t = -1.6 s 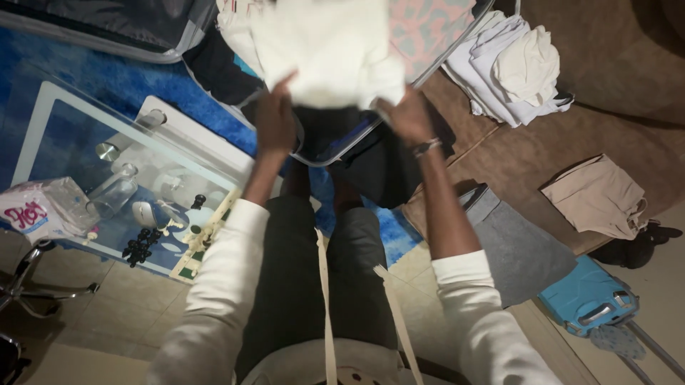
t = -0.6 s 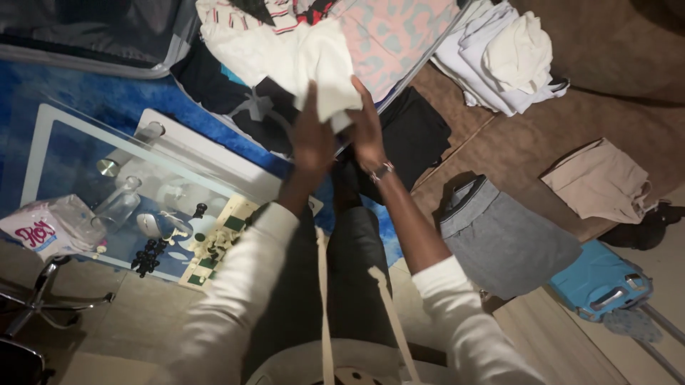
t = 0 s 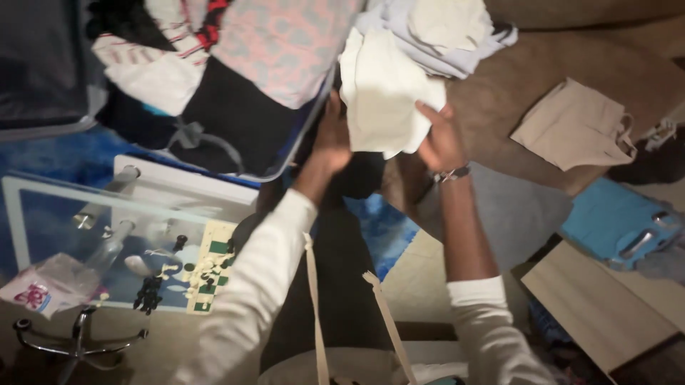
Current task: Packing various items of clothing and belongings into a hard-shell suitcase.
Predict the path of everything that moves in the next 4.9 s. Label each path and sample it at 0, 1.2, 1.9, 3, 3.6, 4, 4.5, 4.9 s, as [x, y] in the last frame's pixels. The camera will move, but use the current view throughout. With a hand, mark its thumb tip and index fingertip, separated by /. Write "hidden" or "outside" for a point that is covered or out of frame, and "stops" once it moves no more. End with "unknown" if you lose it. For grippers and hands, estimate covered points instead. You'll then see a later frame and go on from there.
small cream folded garment: [387, 94] [456, 36] [443, 31] stops
pink and grey patterned garment: [287, 45] [287, 45] [287, 45] [293, 40] [292, 49] [304, 142] [380, 164] [432, 158]
left hand: [366, 120]/[354, 91] [430, 54]/[460, 6] [335, 120]/[336, 91] [270, 77]/[268, 78] [235, 75]/[275, 70] [272, 86]/[317, 82] [339, 108]/[389, 106] [388, 129]/[404, 128]
right hand: [419, 104]/[417, 87] [443, 54]/[472, 11] [431, 66]/[464, 36] [312, 74]/[303, 75] [304, 121]/[313, 94] [330, 190]/[322, 173] [399, 193]/[396, 163] [456, 182]/[461, 162]

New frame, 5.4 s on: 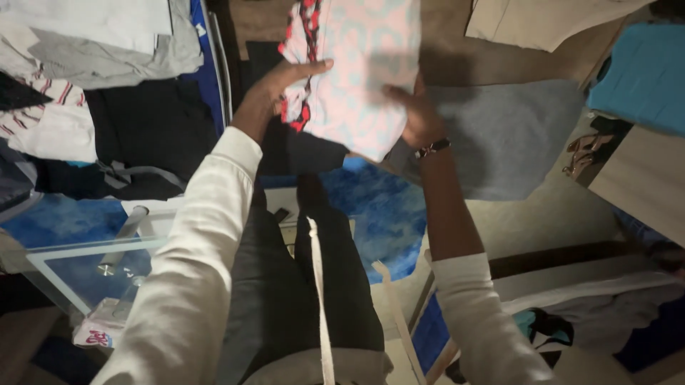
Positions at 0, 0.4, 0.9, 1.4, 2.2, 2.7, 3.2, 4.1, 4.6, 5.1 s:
pink and grey patterned garment: [359, 73] [366, 76] [377, 72] [375, 40] [370, 35] [363, 44] [342, 40] stops
white folded garment: [94, 21] [94, 21] [94, 21] [94, 21] [94, 21] [94, 21] [94, 21] [106, 7] [161, 42] [233, 55]
left hand: [330, 68]/[330, 58] [330, 56]/[343, 58] [334, 42]/[356, 40] [339, 16]/[356, 27] [368, 34]/[376, 2] [358, 49]/[365, 17] [243, 93]/[241, 75] [69, 59]/[115, 46] [130, 60]/[148, 45] [174, 69]/[197, 38]
right hand: [385, 93]/[392, 55] [397, 102]/[395, 75] [394, 94]/[392, 73] [344, 59]/[377, 23] [358, 60]/[376, 33] [349, 72]/[365, 43] [296, 65]/[294, 54] [133, 33]/[146, 34] [228, 101]/[224, 96] [267, 24]/outside

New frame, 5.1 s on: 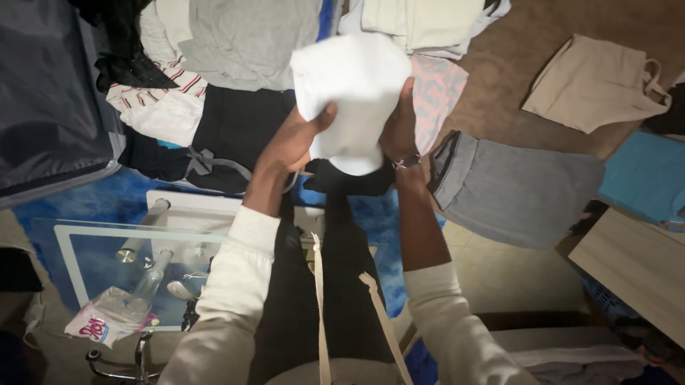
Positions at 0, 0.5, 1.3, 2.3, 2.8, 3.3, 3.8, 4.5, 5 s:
white folded garment: [351, 98] [382, 85] [414, 30] [419, 28] [425, 38] stops
light grey garment: [255, 43] [255, 43] [255, 43] [255, 43] [255, 43] [246, 56] [321, 98] [361, 124] [510, 188]
left hand: [332, 106]/[338, 82] [357, 62]/[382, 54] [376, 46]/[374, 49] [389, 46]/[397, 9] [200, 45]/[157, 24] [225, 43]/[215, 31] [323, 145]/[342, 136] [334, 129]/[328, 116] [472, 182]/[468, 165]
right hand: [409, 88]/[391, 56] [432, 109]/[411, 92] [473, 16]/outside [422, 31]/outside [287, 69]/[296, 51] [271, 54]/[295, 49] [311, 126]/[331, 87] [382, 142]/[375, 126] [544, 218]/[539, 196]

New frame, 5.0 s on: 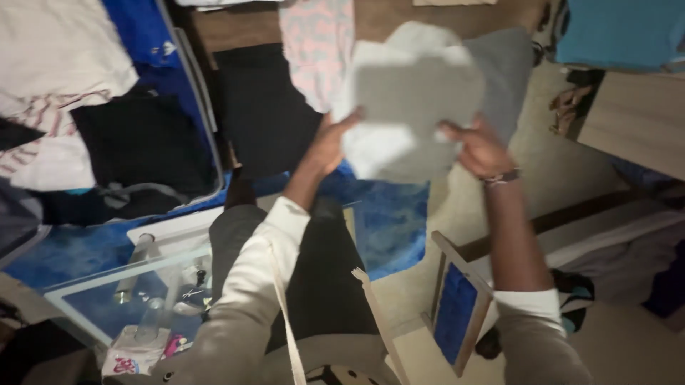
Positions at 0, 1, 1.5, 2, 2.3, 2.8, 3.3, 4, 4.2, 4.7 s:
light grey garment: [409, 105] [456, 90] [408, 111] stops
black folded garment: [141, 139] [141, 139] [141, 139] [132, 151] [137, 154] [159, 172] [240, 154] [250, 110] [266, 103] [257, 111]
left hand: [355, 115]/[357, 97] [449, 144]/[458, 76] [293, 146]/[276, 123] [115, 181]/[86, 174] [120, 197]/[107, 191] [123, 200]/[99, 197] [226, 202]/[158, 121] [250, 131]/[216, 108] [282, 149]/[260, 120] [259, 158]/[246, 130]
right hand: [442, 126]/[436, 101] [453, 111]/[467, 77] [399, 105]/[404, 79] [118, 144]/[103, 117] [113, 162]/[107, 126] [156, 190]/[169, 173] [264, 192]/[273, 171] [238, 86]/[221, 48] [261, 131]/[254, 98] [263, 140]/[258, 110]

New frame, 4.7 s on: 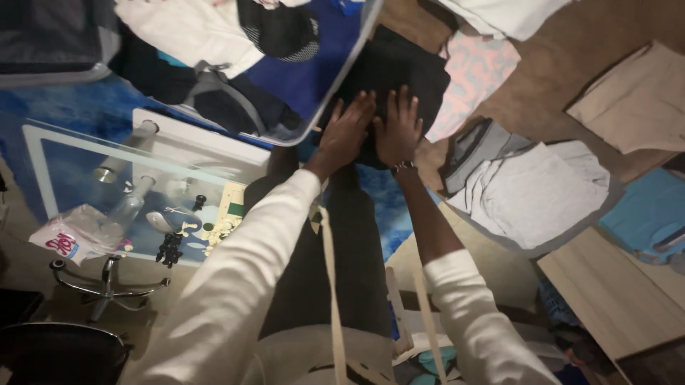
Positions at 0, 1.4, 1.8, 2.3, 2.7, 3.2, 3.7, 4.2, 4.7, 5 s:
large cream folded garment: hidden outside outside [381, 43] [573, 36] [649, 51] outside outside outside outside
left hand: [363, 132]/[372, 101] [207, 57]/[211, 45] [248, 38]/[275, 28] [295, 6]/outside outside [516, 8]/[525, 11] outside outside outside outside
right hand: [376, 119]/[392, 91] outside outside [423, 115]/[444, 85] [581, 156]/[587, 142] [655, 123]/outside outside outside outside outside

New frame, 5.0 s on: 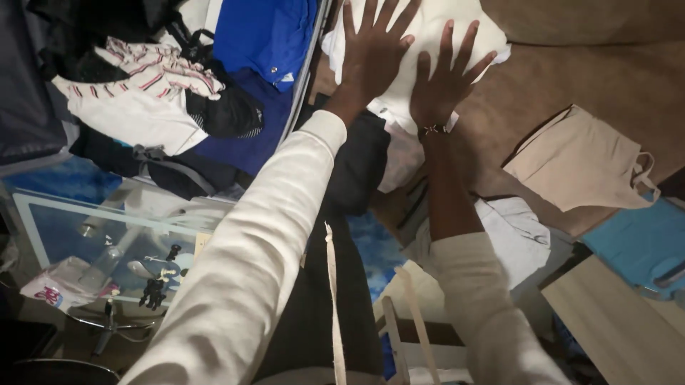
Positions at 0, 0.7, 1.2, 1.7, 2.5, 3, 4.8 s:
shiny black garment: [91, 21] [91, 21] [100, 8] [267, 116] [352, 170] [343, 166] [315, 183]
left hand: [413, 32]/outside [293, 13]/outside [86, 8]/outside [282, 204]/[278, 162] [343, 196]/[352, 174] [326, 200]/[329, 175] [203, 144]/[205, 126]
right hand: [425, 51]/[452, 21] [424, 59]/[459, 27] [275, 119]/[295, 87] [312, 131]/[305, 117] [364, 182]/[380, 162] [357, 181]/[357, 163] unknown

